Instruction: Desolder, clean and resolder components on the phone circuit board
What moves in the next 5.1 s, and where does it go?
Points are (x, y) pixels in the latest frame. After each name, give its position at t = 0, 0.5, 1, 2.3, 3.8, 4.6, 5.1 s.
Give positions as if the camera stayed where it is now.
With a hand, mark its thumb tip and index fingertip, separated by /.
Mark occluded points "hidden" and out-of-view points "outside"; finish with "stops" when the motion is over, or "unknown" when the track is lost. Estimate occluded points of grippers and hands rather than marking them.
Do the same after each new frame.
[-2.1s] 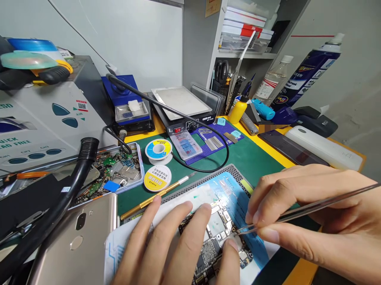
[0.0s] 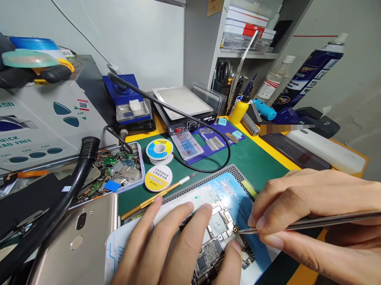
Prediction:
metal tweezers: (310, 224) (311, 224) (356, 143) (202, 174) (187, 192) (234, 181) (227, 167)
white cleaning cloth: (199, 200) (199, 200) (199, 200) (222, 237) (219, 258) outside (208, 227)
right hand: (265, 242)/(274, 248) (268, 241)/(273, 244) (313, 142)/(303, 197) (195, 192)/(220, 191) (189, 244)/(214, 219) unknown

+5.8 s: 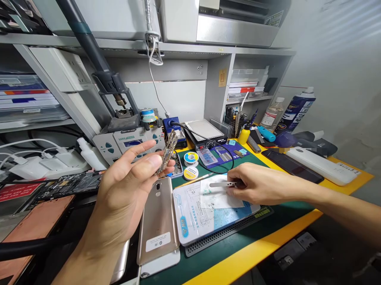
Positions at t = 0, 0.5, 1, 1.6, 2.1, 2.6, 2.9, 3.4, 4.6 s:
metal tweezers: (227, 184) (221, 171) (215, 172) (224, 187) (230, 188) (220, 179) (220, 170) (218, 169) (217, 175)
phone circuit board: (168, 152) (168, 151) (167, 150) (167, 149) (169, 148) (167, 147) (171, 146) (186, 161) (191, 167)
white cleaning cloth: (219, 194) (220, 192) (223, 197) (215, 188) (214, 188) (226, 201) (221, 205) stops
left hand: (162, 154)/(156, 144) (162, 154)/(156, 144) (158, 154)/(154, 143) (158, 152)/(154, 142) (158, 152)/(154, 141) (157, 151)/(155, 140) (161, 154)/(156, 142) (192, 169)/(169, 149) (194, 173)/(173, 154)
right hand: (230, 193)/(245, 191) (223, 187)/(235, 184) (216, 184)/(224, 181) (228, 201)/(239, 200) (229, 201)/(236, 200) (213, 201)/(228, 203) (214, 186)/(223, 184) (216, 180)/(225, 179) (222, 186)/(225, 187)

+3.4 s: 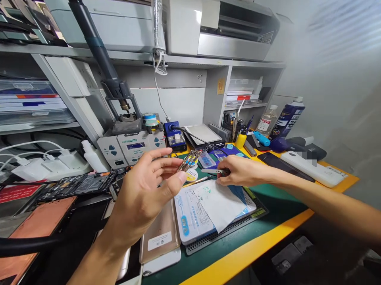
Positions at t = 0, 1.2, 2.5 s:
metal tweezers: (217, 172) (216, 177) (250, 146)
phone circuit board: (188, 162) (192, 168) (217, 194)
left hand: (194, 168)/(172, 152) (195, 174)/(175, 157) (212, 207)/(217, 179)
right hand: (215, 182)/(223, 181) (220, 188)/(223, 189) (243, 140)/(235, 161)

